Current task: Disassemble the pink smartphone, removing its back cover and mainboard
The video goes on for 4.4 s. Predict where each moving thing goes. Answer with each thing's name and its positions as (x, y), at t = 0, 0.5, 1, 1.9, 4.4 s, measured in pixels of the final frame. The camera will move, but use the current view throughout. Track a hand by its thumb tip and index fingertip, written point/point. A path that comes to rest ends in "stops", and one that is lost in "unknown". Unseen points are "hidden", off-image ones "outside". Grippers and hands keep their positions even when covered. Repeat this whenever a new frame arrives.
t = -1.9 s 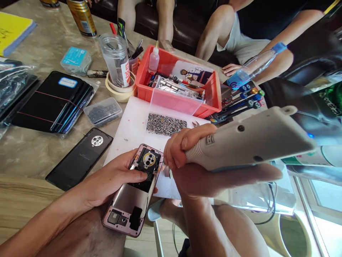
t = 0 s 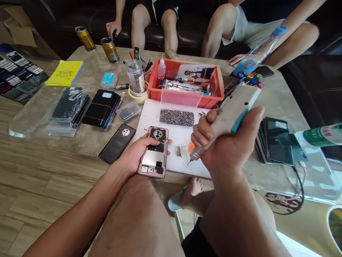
white and blue electric screwdriver: (227, 120) (194, 106) (207, 118) (202, 119) (181, 127)
left hand: (161, 144)/(165, 133) (150, 133)/(167, 138) (150, 133)/(171, 137) (152, 133)/(168, 136) (153, 130)/(166, 131)
right hand: (274, 98)/(215, 120) (258, 75)/(180, 114) (257, 104)/(191, 121) (241, 103)/(193, 120) unknown

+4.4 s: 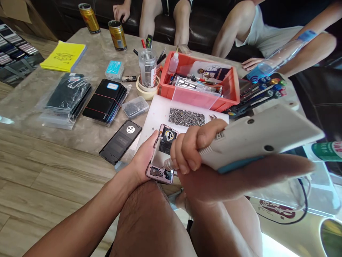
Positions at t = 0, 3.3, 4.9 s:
left hand: (161, 130)/(176, 132) (164, 132)/(172, 138) (161, 131)/(171, 137)

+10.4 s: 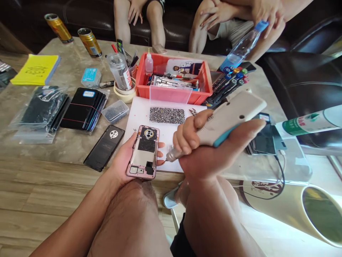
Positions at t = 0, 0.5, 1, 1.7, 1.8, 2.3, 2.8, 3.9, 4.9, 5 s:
pink smartphone: (143, 152) (144, 148) (152, 132) (170, 130) (169, 129) (175, 122) (174, 113) (168, 103) (172, 109) (169, 93)
white and blue electric screwdriver: (219, 124) (247, 124) (229, 129) (232, 136) stops
left hand: (140, 133)/(157, 137) (140, 129)/(160, 133) (159, 115)/(165, 124) (176, 137)/(175, 120) (173, 138)/(175, 119) (175, 131)/(178, 110) (178, 122)/(178, 101) (177, 113)/(173, 92) (178, 113)/(175, 93) (182, 110)/(176, 86)
right hand: (289, 100)/(206, 129) (227, 122)/(236, 126) (227, 135)/(230, 131) (205, 131)/(199, 130) (195, 131)/(187, 133) (192, 124)/(180, 123) (190, 121)/(179, 122) (186, 117)/(176, 119) (182, 115)/(172, 117) (182, 117)/(174, 118)

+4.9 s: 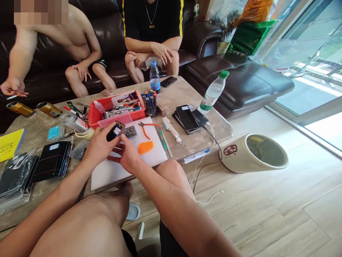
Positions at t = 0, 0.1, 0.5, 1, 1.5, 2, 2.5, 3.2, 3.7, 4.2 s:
pink smartphone: (114, 132) (105, 124) (113, 136) (80, 150) (77, 159) (81, 161) (77, 159) (84, 163) stops
left hand: (118, 133)/(114, 122) (118, 130)/(111, 118) (117, 138)/(114, 129) (54, 135)/(86, 126) (37, 146)/(75, 131) (51, 150)/(79, 139) (54, 150)/(81, 140) (52, 152)/(84, 136) (56, 151)/(90, 138) (57, 151)/(93, 139)
right hand: (121, 133)/(116, 137) (125, 134)/(119, 137) (116, 137)/(112, 139) (165, 139)/(163, 140) (164, 138)/(163, 138) (124, 152)/(123, 152) (80, 182)/(79, 189) (122, 150)/(122, 153) (96, 154)/(96, 155) (99, 158)/(102, 163)

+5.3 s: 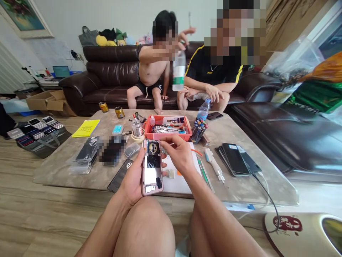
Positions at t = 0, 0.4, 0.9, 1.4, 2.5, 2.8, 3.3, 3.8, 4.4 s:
pink smartphone: (152, 167) (152, 168) (154, 167) (154, 168) (152, 165) (154, 165) (162, 154) (161, 156) (151, 158)
left hand: (145, 148)/(160, 151) (146, 149)/(160, 155) (145, 149)/(162, 149) (145, 149)/(162, 150) (144, 148)/(163, 155) (150, 148)/(161, 151) (169, 159)/(165, 146) (165, 159)/(161, 146) (158, 145)/(160, 138)
right hand: (162, 142)/(161, 142) (155, 142)/(154, 144) (167, 164)/(166, 166) (170, 162)/(168, 165) (176, 157)/(174, 157) (178, 153)/(175, 151) (175, 153)/(168, 151) (174, 153)/(166, 152) (206, 168)/(200, 169)

